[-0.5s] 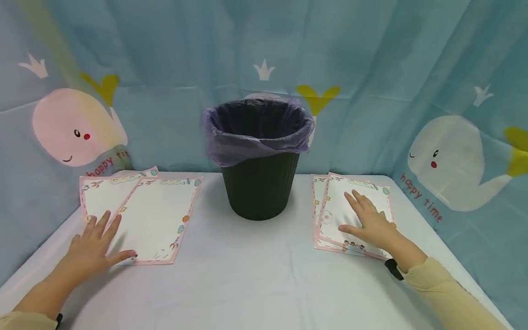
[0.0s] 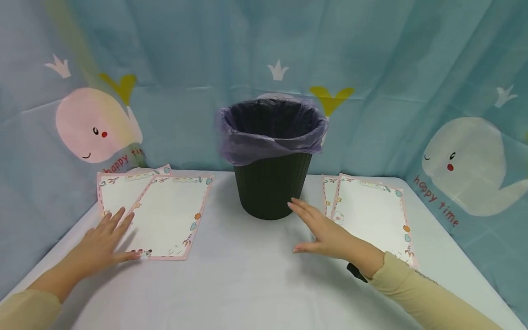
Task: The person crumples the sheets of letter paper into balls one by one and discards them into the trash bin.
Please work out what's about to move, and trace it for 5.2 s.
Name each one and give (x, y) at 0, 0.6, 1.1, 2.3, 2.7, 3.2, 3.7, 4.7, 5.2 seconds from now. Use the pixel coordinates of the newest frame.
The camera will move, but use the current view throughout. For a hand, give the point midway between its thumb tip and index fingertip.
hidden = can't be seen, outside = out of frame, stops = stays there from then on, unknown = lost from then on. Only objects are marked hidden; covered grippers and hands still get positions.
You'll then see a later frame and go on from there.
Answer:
pink-bordered letter paper sheet: (167, 216) (167, 216) (167, 216) (159, 220) (169, 216) (177, 215) (208, 200) (215, 207) (226, 191)
left hand: (128, 235) (140, 227) (139, 228) (149, 215) (164, 207) (172, 198) (201, 203) (205, 187) (205, 175)
right hand: (285, 229) (208, 216) (185, 209) (172, 226) (172, 197) (175, 204) (197, 181) (212, 202) (223, 195)

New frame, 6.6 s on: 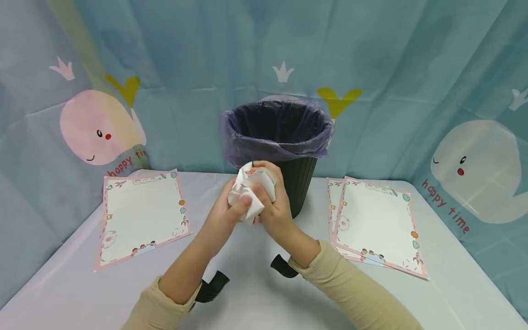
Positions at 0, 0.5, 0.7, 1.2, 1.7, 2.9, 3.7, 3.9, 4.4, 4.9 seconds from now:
pink-bordered letter paper sheet: (252, 192) (246, 193) (249, 192) (252, 196) (260, 196) (258, 187) (270, 198) (269, 198) (277, 202) (279, 203)
left hand: (242, 181) (233, 181) (238, 193) (235, 193) (245, 180) (250, 180) (258, 197) (257, 198) (267, 209) (265, 211)
right hand: (245, 178) (238, 188) (241, 190) (245, 188) (256, 195) (260, 178) (271, 198) (271, 198) (278, 203) (278, 202)

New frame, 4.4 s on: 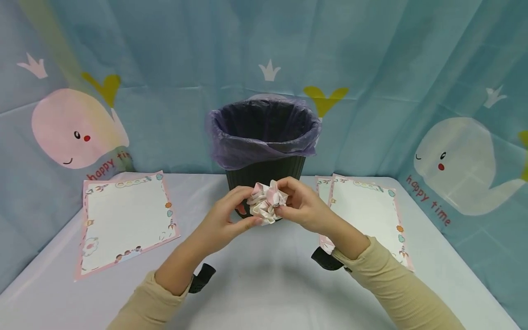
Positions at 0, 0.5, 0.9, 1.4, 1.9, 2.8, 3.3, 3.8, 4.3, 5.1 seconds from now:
pink-bordered letter paper sheet: (266, 202) (269, 203) (263, 202) (272, 211) (273, 209) (271, 202) (270, 203) (265, 197) stops
left hand: (256, 209) (255, 211) (251, 210) (256, 222) (262, 222) (257, 208) (254, 206) (249, 197) (253, 199) (253, 203)

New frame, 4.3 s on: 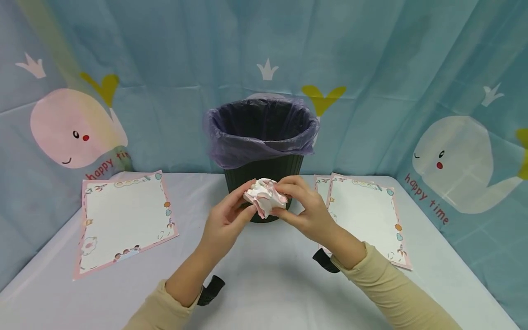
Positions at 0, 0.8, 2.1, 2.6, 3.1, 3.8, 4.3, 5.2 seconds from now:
pink-bordered letter paper sheet: (265, 197) (266, 196) (269, 192) (274, 205) (267, 211) (265, 204) stops
left hand: (250, 198) (250, 202) (257, 198) (259, 207) (253, 210) (256, 207) (256, 211) (260, 198)
right hand: (268, 202) (270, 194) (271, 198) (273, 208) (269, 214) (265, 205) (267, 209) (270, 204)

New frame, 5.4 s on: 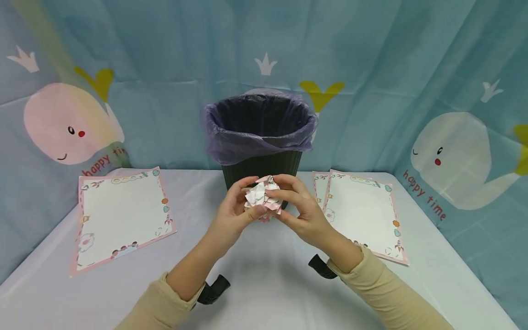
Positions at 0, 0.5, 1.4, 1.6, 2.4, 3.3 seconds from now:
pink-bordered letter paper sheet: (263, 197) (266, 206) (274, 202) (274, 201) (282, 207) (306, 161)
left hand: (258, 194) (261, 205) (265, 202) (266, 205) (253, 192) (208, 112)
right hand: (263, 206) (263, 210) (272, 208) (275, 200) (281, 208) (306, 155)

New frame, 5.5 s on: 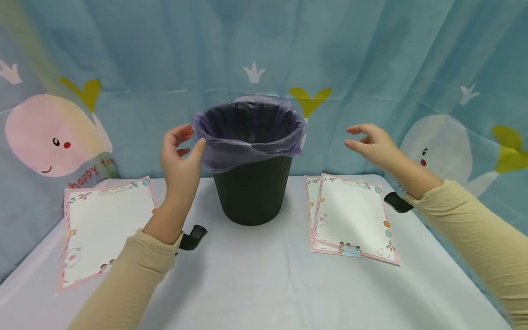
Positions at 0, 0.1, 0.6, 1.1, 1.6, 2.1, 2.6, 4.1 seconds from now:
pink-bordered letter paper sheet: (352, 216) (352, 216) (352, 216) (352, 216) (352, 216) (353, 216) (345, 216) (285, 216)
left hand: (191, 132) (200, 143) (288, 218) (323, 236) (320, 240) (319, 236) (323, 211) (273, 209)
right hand: (341, 135) (349, 145) (364, 189) (368, 205) (367, 208) (364, 209) (361, 211) (285, 214)

